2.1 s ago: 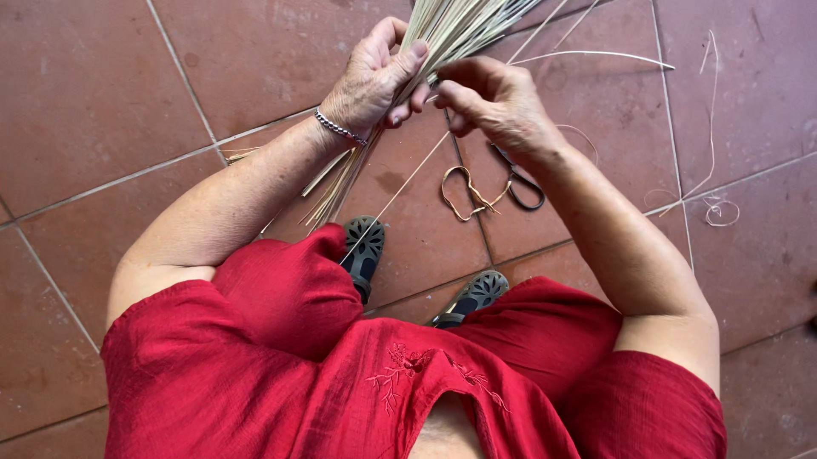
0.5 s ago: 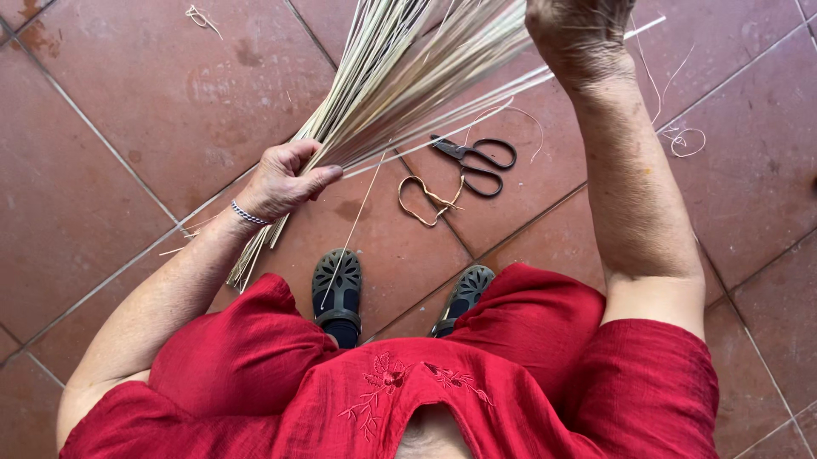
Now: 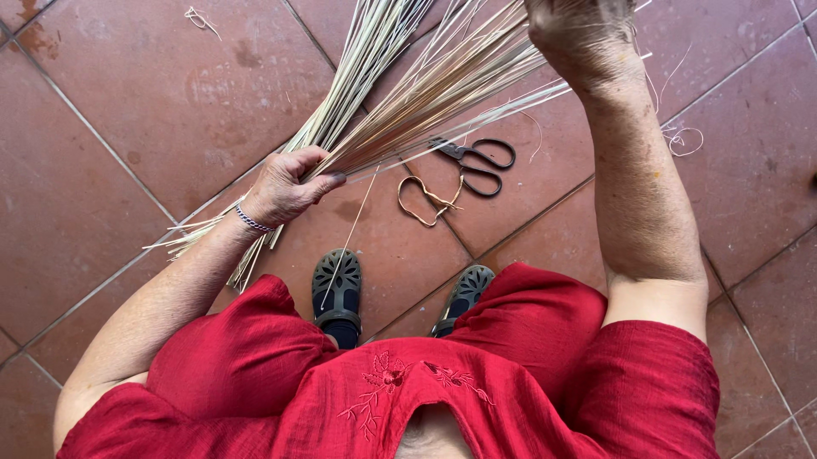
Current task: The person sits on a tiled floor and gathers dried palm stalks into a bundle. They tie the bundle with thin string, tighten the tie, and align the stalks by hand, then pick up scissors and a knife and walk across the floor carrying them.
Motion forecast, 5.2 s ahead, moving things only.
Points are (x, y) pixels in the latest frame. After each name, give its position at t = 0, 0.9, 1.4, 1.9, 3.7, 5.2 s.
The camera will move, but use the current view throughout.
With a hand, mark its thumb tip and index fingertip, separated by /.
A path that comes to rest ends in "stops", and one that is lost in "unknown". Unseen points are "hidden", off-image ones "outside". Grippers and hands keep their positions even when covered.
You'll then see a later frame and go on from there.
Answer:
bundle of dried palm stalks: (428, 96) (412, 72) (426, 74) (389, 89) (361, 157) (361, 157)
left hand: (341, 181)/(338, 176) (323, 153)/(328, 165) (328, 163)/(331, 165) (325, 171)/(323, 189) (359, 47)/(364, 52) (326, 204)/(309, 184)
right hand: outside/(546, 6) (478, 19)/(471, 30) outside/(550, 8) (514, 36)/(499, 42) (379, 148)/(370, 117) unknown

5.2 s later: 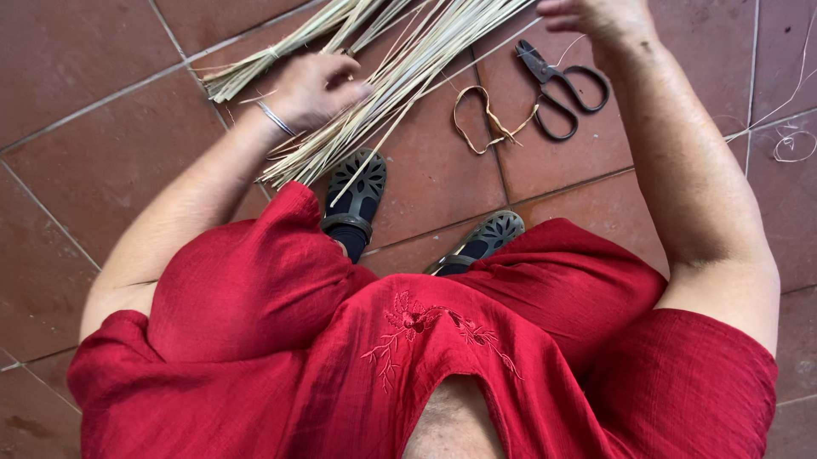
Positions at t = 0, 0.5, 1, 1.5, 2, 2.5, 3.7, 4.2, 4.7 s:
bundle of dried palm stalks: (408, 70) (419, 60) (442, 50) (394, 25) (396, 35) (408, 23) (407, 22) outside outside
single dried palm stalk: hidden hidden hidden hidden hidden (483, 53) (480, 38) (471, 56) (468, 29)
left hand: (366, 88)/(350, 56) (404, 145)/(371, 64) (385, 116)/(377, 106) (369, 79)/(368, 89) (364, 95)/(362, 95) (366, 106)/(362, 106) (378, 111)/(375, 103) (331, 59)/(329, 50) (311, 7)/(318, 26)

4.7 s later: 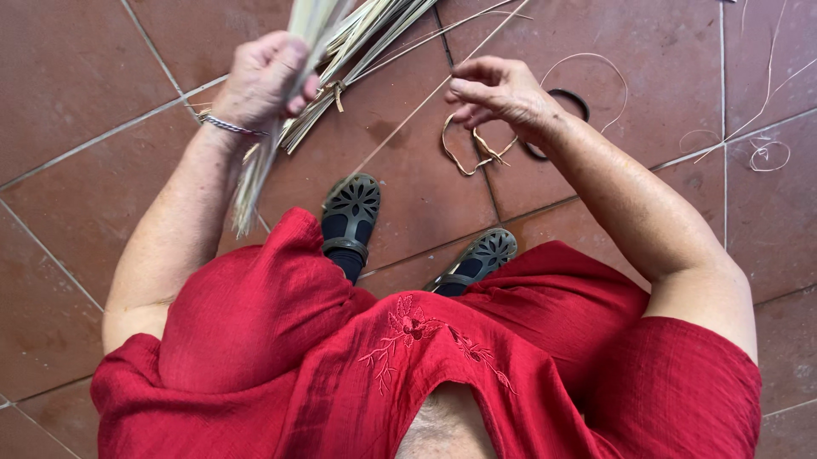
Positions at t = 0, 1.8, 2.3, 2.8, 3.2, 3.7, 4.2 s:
bundle of dried palm stalks: (310, 28) hidden hidden outside outside outside outside

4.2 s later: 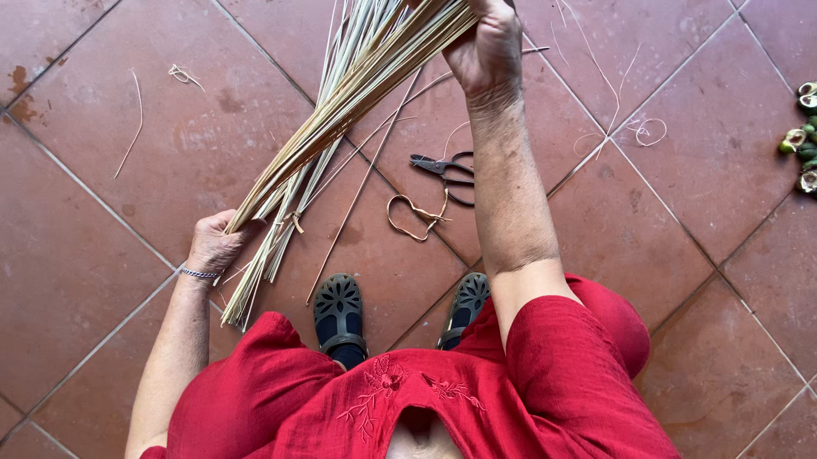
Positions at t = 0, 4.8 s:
bundle of dried palm stalks: (370, 83) (438, 107)
left hand: (261, 223)/(259, 218) (257, 184)/(258, 179)

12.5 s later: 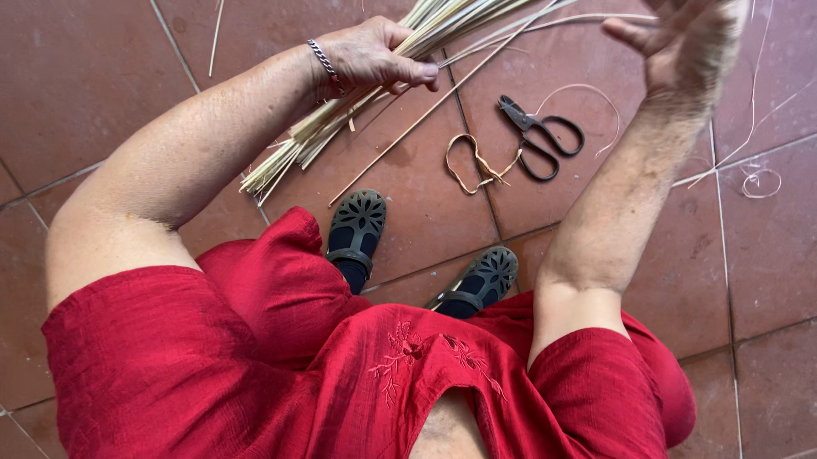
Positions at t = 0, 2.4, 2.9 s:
bundle of dried palm stalks: (434, 28) (412, 125) (438, 103)
left hand: (436, 75)/(431, 79) (424, 108)/(423, 117) (428, 96)/(419, 103)

